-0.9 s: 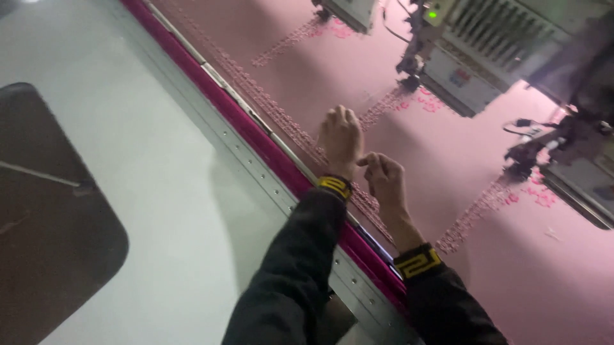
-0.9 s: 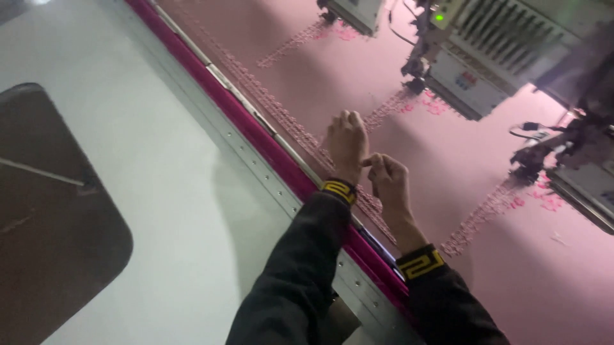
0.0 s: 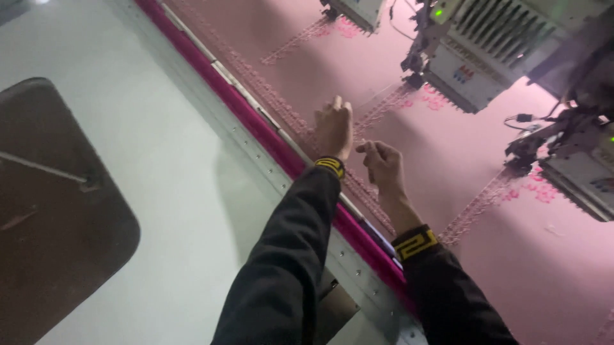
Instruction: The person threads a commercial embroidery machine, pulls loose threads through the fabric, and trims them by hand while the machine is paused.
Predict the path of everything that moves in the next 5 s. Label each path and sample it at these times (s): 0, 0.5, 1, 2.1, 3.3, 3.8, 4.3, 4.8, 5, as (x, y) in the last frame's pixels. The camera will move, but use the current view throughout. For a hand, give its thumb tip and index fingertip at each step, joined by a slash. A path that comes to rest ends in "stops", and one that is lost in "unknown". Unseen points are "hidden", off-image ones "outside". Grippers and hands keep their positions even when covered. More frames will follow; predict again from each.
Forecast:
tangle of pale pink threads: hidden hidden hidden (443, 227) (423, 218) (430, 235) (453, 248) (418, 228) (390, 212)
left hand: (345, 113)/(346, 117) (351, 122)/(350, 123) (391, 147)/(397, 148) (432, 146)/(438, 144) (398, 195)/(398, 179) (394, 226)/(405, 197) (414, 240)/(428, 201) (406, 241)/(416, 205) (388, 215)/(391, 220)
right hand: (368, 142)/(359, 148) (367, 147)/(357, 155) (408, 146)/(396, 151) (481, 195)/(468, 206) (460, 239)/(467, 217) (473, 270)/(475, 247) (489, 270)/(500, 241) (481, 286)/(499, 248) (457, 277)/(470, 251)

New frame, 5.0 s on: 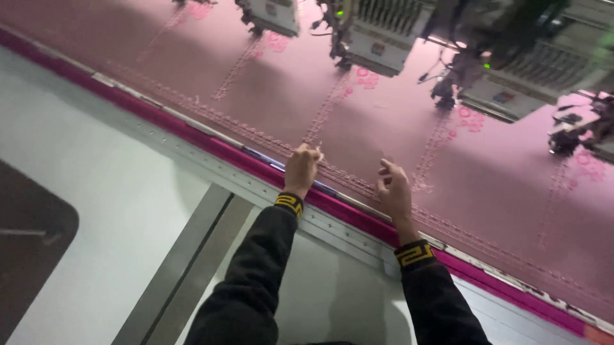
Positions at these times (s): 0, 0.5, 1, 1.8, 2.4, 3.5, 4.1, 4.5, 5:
tangle of pale pink threads: (319, 154) (386, 179) (390, 180) (396, 182) (397, 177) (404, 156) (433, 189) (447, 217) (469, 238)
left hand: (319, 157)/(323, 160) (379, 182)/(386, 174) (377, 177)/(375, 177) (393, 178)/(391, 178) (394, 171)/(394, 171) (368, 111)/(364, 99) (375, 192)/(377, 187) (374, 190)/(371, 189) (377, 185)/(376, 175)
right hand: (380, 181)/(381, 159) (411, 184)/(415, 165) (405, 184)/(402, 182) (407, 192)/(404, 185) (397, 174)/(394, 176) (403, 154)/(401, 155) (432, 186)/(431, 187) (444, 218)/(446, 214) (465, 235)/(465, 234)

